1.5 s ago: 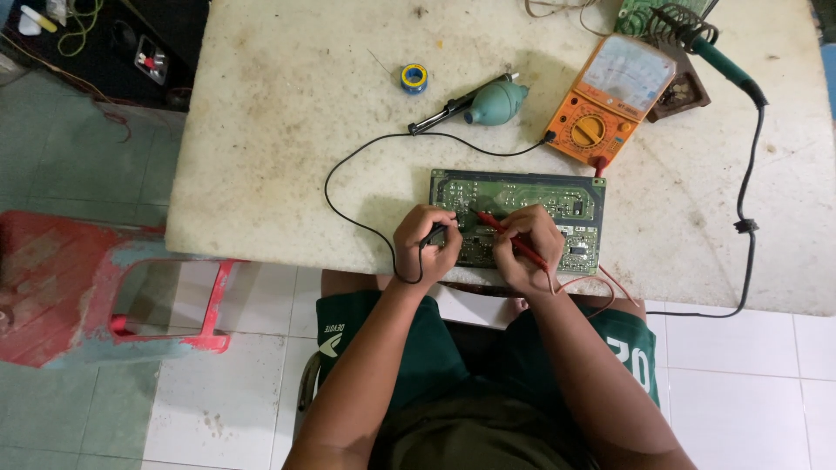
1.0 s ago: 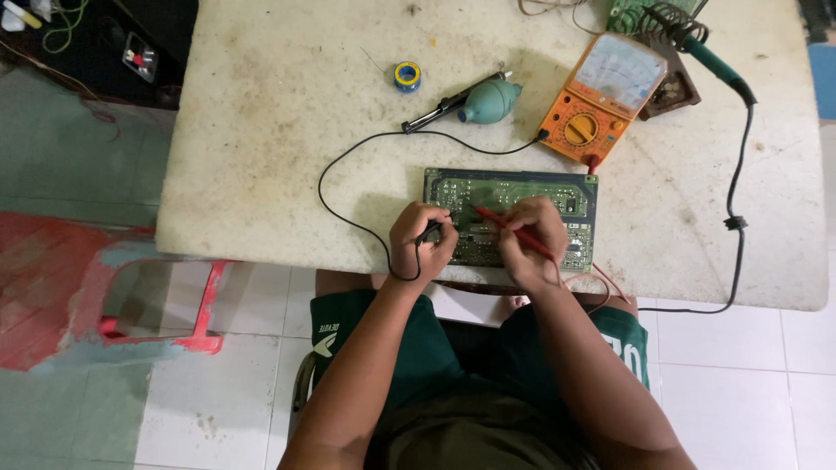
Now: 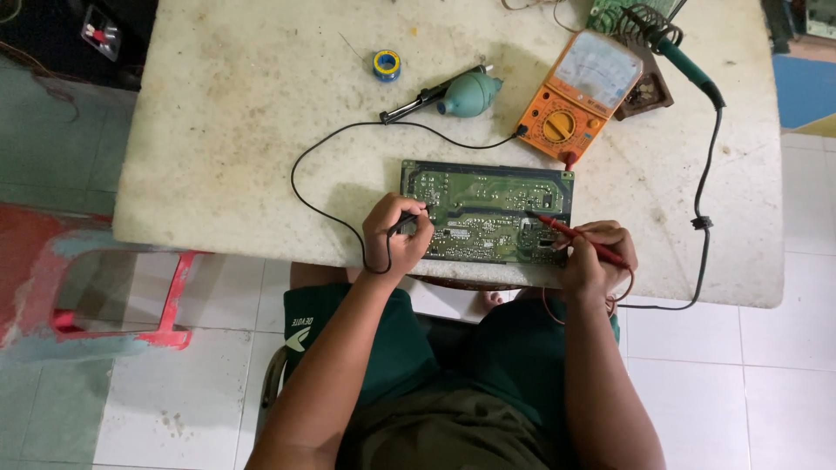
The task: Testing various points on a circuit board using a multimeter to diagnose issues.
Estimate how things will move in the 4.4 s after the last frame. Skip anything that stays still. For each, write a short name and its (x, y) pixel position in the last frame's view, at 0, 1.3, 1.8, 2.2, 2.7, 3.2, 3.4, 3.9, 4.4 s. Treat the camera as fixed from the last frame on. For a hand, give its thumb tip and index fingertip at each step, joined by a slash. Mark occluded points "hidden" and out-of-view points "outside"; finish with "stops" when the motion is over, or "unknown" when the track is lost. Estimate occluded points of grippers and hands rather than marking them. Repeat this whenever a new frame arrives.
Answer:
black multimeter probe: (406, 221) (406, 220) (407, 220) (407, 220) (409, 218) (422, 222) stops
left hand: (419, 210)/(418, 216) (419, 209)/(418, 215) (422, 208)/(420, 216) (422, 209)/(421, 217) (422, 208)/(420, 217) (443, 213)/(438, 218) stops
right hand: (572, 238)/(582, 245) (576, 229)/(585, 239) (576, 227)/(586, 230) (570, 224)/(580, 227) stops

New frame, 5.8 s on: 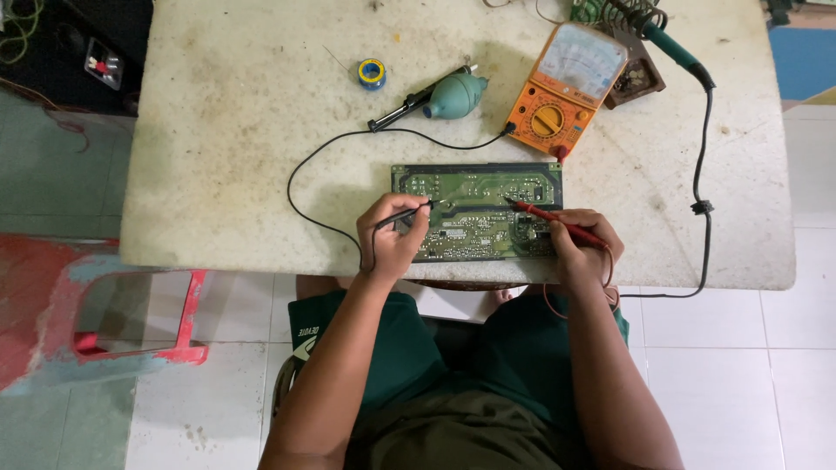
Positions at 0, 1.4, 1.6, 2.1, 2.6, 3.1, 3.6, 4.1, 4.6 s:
red multimeter probe: (559, 223) (558, 223) (559, 222) (558, 222) (563, 224) (562, 227) (561, 226) (560, 228) (527, 225)
black multimeter probe: (405, 214) (439, 212) stops
left hand: (426, 208)/(420, 210) (454, 204)/(449, 205) stops
right hand: (552, 221)/(561, 222) (550, 221)/(562, 224) (551, 221)/(562, 223) (551, 221)/(562, 224) (555, 224)/(566, 226) (551, 225)/(562, 227) (551, 225)/(563, 227) (551, 226)/(562, 228) (522, 223)/(531, 227)

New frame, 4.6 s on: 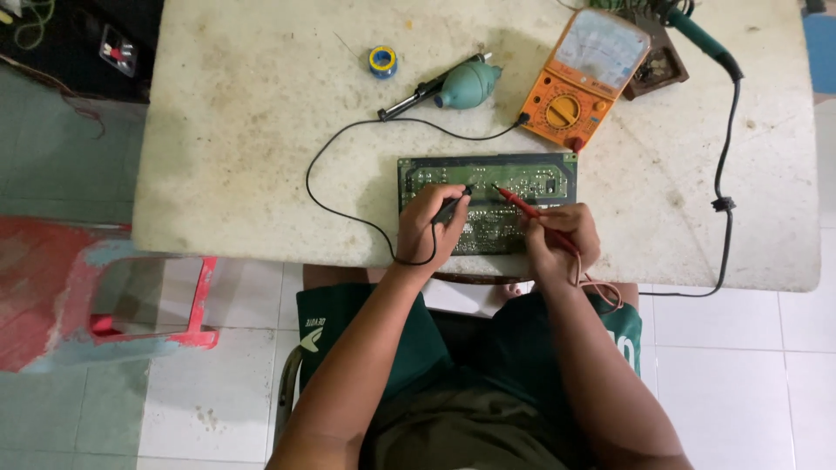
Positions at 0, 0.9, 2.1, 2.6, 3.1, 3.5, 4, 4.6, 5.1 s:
left hand: (466, 197)/(461, 199) (466, 196)/(461, 197) (462, 192)/(465, 188) (464, 191)/(465, 188) (464, 191)/(465, 188) (463, 192)/(463, 190) (461, 194)/(465, 187) stops

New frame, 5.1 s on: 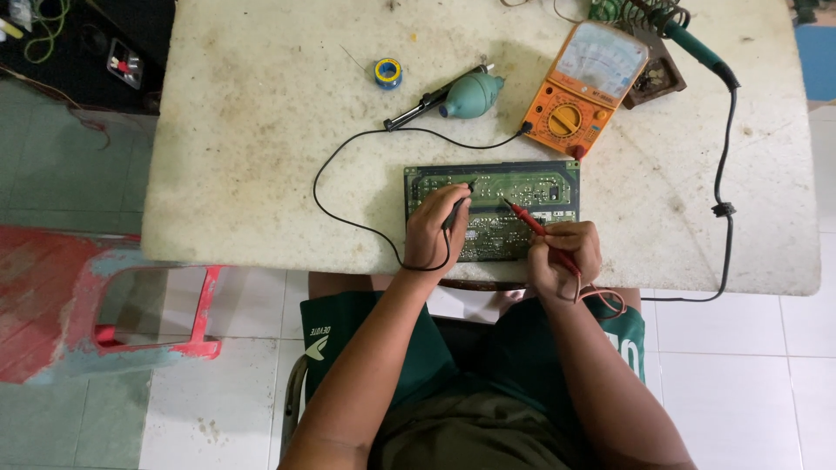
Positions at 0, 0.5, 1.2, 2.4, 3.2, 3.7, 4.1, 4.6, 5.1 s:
red multimeter probe: (542, 234) (540, 232) (541, 233) (546, 230) (537, 256) (537, 256) (536, 256) (543, 256) (543, 255)
black multimeter probe: (456, 208) (456, 208) (451, 234) stops
left hand: (468, 199)/(471, 191) (467, 199)/(471, 193) (464, 227)/(469, 233) (465, 222)/(471, 228) stops
right hand: (543, 231)/(546, 239) (543, 231)/(546, 239) (544, 232)/(546, 240) (546, 237)/(538, 237) (527, 244)/(532, 259) (527, 245)/(534, 260) (527, 247)/(534, 260) (536, 246)/(543, 261) (538, 247)/(544, 261)

